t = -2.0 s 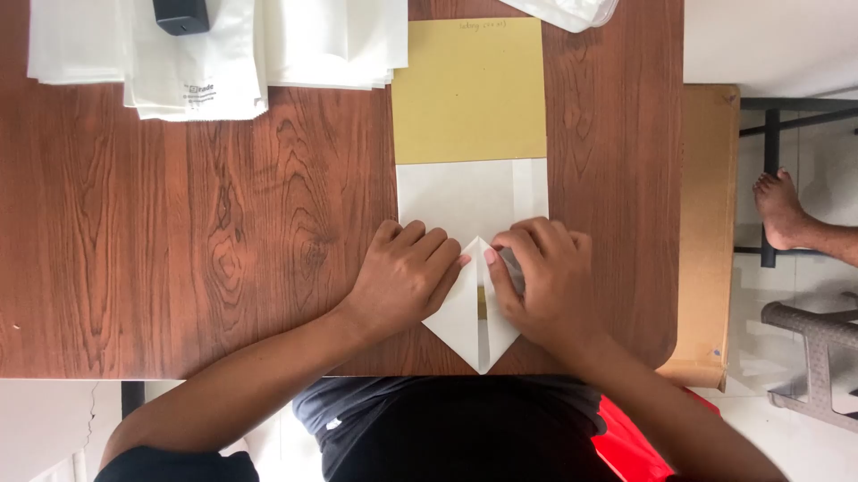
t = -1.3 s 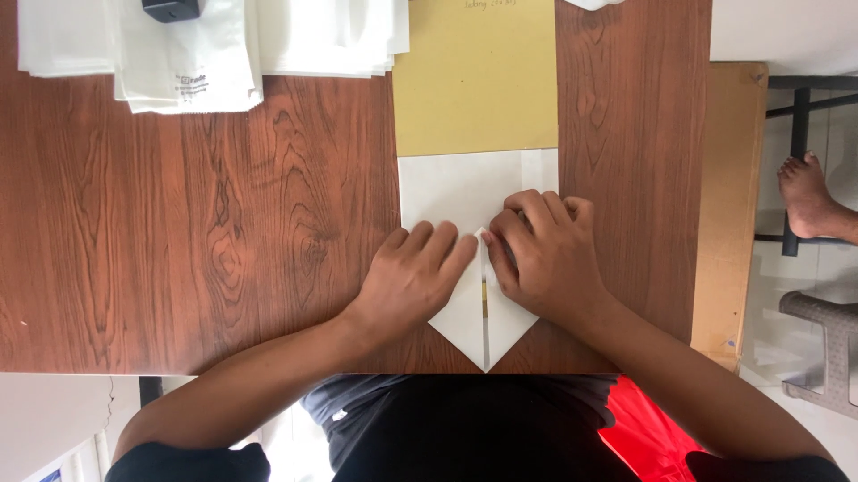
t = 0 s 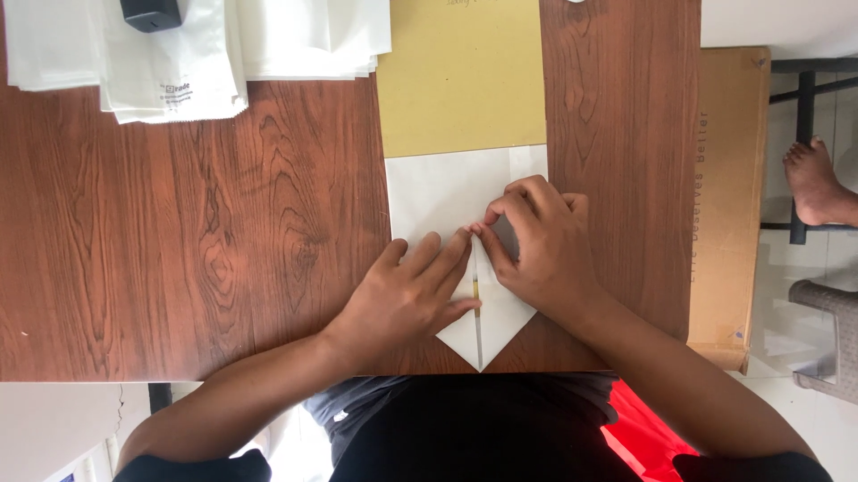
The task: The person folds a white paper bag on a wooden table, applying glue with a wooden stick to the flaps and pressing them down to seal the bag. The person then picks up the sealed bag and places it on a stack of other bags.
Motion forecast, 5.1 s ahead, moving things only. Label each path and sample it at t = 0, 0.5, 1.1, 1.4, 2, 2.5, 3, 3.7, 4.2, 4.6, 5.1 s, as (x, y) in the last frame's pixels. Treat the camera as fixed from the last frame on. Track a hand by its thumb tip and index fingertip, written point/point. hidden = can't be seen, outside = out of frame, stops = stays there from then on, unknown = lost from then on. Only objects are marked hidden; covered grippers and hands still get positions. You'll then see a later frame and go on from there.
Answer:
left hand: (478, 300)/(467, 249) (475, 310)/(487, 257) (481, 311)/(480, 258) (491, 319)/(488, 258) (496, 324)/(487, 255) (493, 324)/(486, 253) (480, 304)/(486, 249) (487, 302)/(490, 243) (476, 359)/(493, 242) (476, 322)/(493, 245) (449, 263)/(449, 225)
right hand: (478, 221)/(490, 222) (480, 222)/(491, 219) (519, 296)/(511, 279) (516, 295)/(511, 283) (519, 295)/(512, 263) (507, 303)/(496, 277) (492, 319)/(491, 272) (464, 354)/(501, 263) (470, 378)/(503, 250) (483, 326)/(500, 238) (487, 257)/(495, 217)

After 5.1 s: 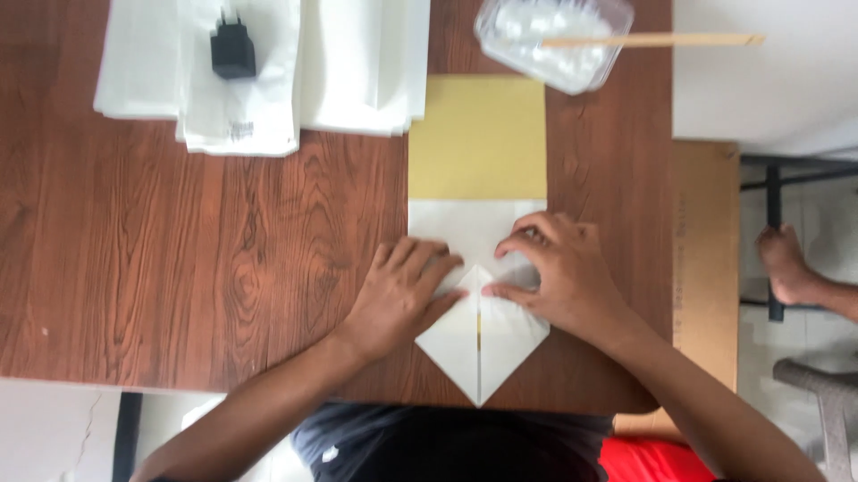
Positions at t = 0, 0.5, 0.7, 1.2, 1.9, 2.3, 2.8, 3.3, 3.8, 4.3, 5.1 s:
long wooden glue brush: (637, 42) (637, 42) (638, 37) outside outside outside (731, 38) (637, 325) (598, 316) (588, 343) (581, 364)
left hand: (458, 295)/(461, 260) (463, 320)/(466, 286) (463, 324)/(469, 285) (456, 330)/(469, 286) (454, 329)/(476, 280) (459, 318)/(473, 266) (450, 324)/(473, 280) (431, 336)/(472, 269) stops
right hand: (492, 292)/(501, 257) (681, 35)/(634, 61) (665, 26)/(643, 24) outside/(713, 3) outside/(751, 18) outside/(756, 11) (835, 50)/(829, 79) (690, 331)/(643, 357) (618, 305)/(610, 317) (608, 335)/(611, 338) (611, 358)/(616, 361)

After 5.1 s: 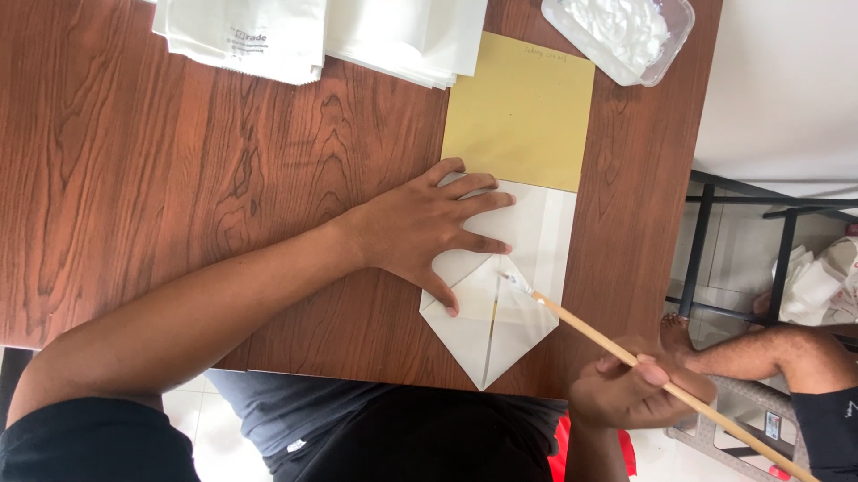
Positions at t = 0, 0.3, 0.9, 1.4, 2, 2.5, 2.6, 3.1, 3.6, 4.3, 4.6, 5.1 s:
long wooden glue brush: (654, 376) (653, 378) (658, 379) (682, 370) (681, 372) (683, 373) (687, 375) (691, 375) (721, 380) (743, 37) (697, 44) (701, 52)
right hand: (666, 367)/(656, 367) (658, 368)/(651, 366) (648, 357)/(646, 361) (693, 363)/(688, 364) (679, 353)/(668, 356) (694, 362)/(681, 365) (688, 360)/(682, 362) (686, 357)/(678, 360) (733, 370)/(751, 351) (781, 13)/(734, 39) (719, 25)/(695, 62) (658, 141)/(652, 140)

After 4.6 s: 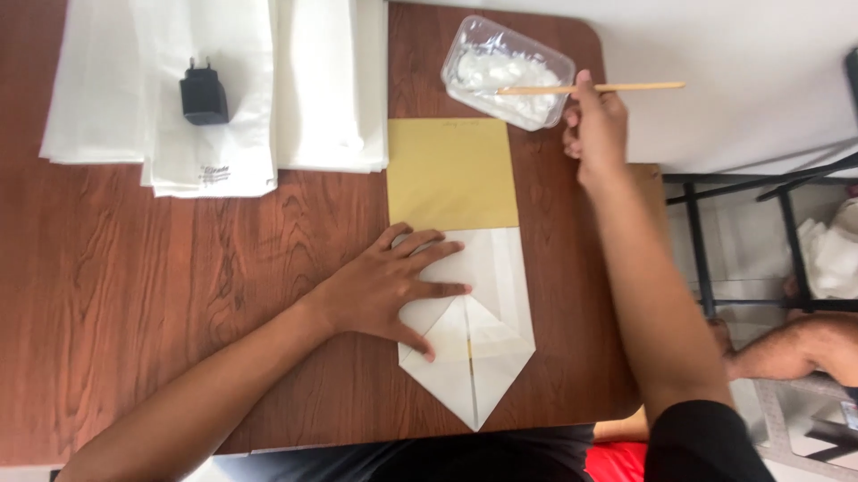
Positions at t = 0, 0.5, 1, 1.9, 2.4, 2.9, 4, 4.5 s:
long wooden glue brush: (575, 88) (580, 94) (580, 94) (580, 94) (580, 93) (703, 88) (618, 251) (623, 270)
left hand: (433, 360)/(467, 289) (434, 366)/(464, 284) (430, 356)/(437, 322) (432, 362)/(458, 333) (434, 366)/(455, 335) (432, 365)/(454, 335) (432, 359)/(448, 329) (433, 359)/(449, 329)
right hand: (584, 72)/(580, 101) (565, 170)/(563, 170) (475, 300)/(474, 293) (473, 293)/(476, 298) (651, 90)/(616, 105) (756, 84)/(728, 80) (656, 230)/(646, 249) (668, 256)/(650, 264)

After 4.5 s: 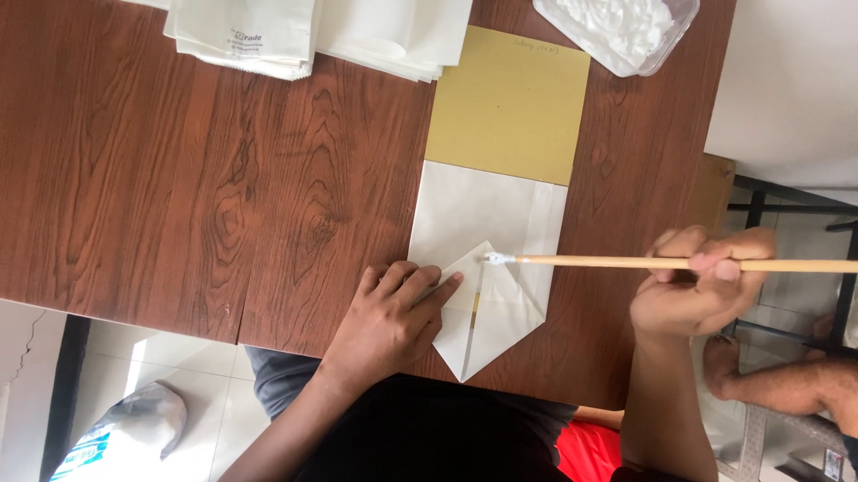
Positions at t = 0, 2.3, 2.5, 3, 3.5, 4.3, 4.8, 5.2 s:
long wooden glue brush: (670, 264) (649, 320) (653, 319) (662, 289) (667, 277) (710, 40) (723, 48) (703, 57)
left hand: (430, 304)/(454, 278) (433, 304)/(451, 283) (433, 302)/(449, 284) (433, 302)/(451, 284) (432, 301)/(450, 284) (434, 305)/(447, 294) (436, 308)/(444, 294) (438, 299)/(441, 299)
right hand: (735, 261)/(705, 264) (716, 338)/(707, 328) (712, 340)/(711, 329) (778, 302)/(735, 296) (751, 284)/(721, 277) (789, 48)/(744, 68) (783, 33)/(750, 58) (730, 43)/(708, 63)

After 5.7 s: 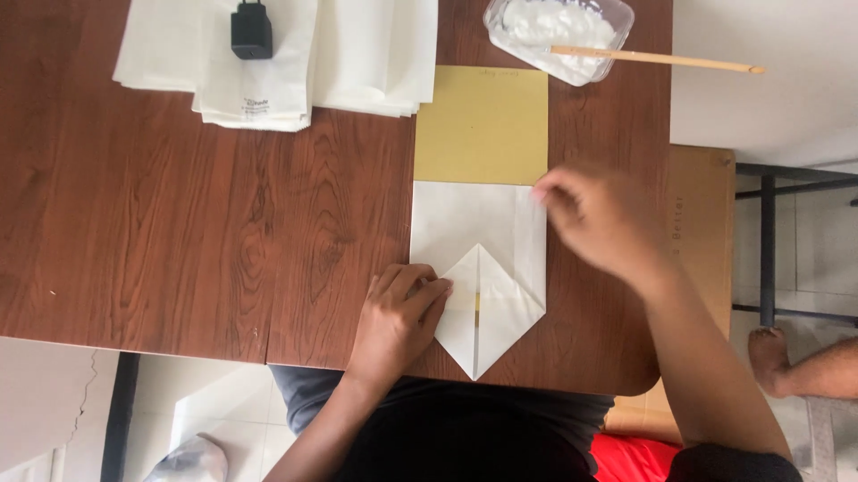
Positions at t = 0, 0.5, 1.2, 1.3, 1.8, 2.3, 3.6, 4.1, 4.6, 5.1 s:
left hand: (443, 291)/(446, 286) (450, 307)/(450, 287) (454, 310)/(453, 291) (452, 309)/(460, 289) (445, 314)/(463, 287) (452, 309)/(451, 287) (456, 308)/(459, 289) (449, 311)/(459, 295) (453, 318)/(460, 291) (458, 316)/(467, 285)
right hand: (543, 195)/(539, 191) (487, 248)/(485, 247) (484, 240)/(492, 254) (476, 246)/(486, 257) (475, 249)/(481, 256) (489, 282)/(482, 291) (475, 303)/(479, 308) (478, 352)/(475, 309) (480, 360)/(472, 299) (479, 337)/(476, 293)

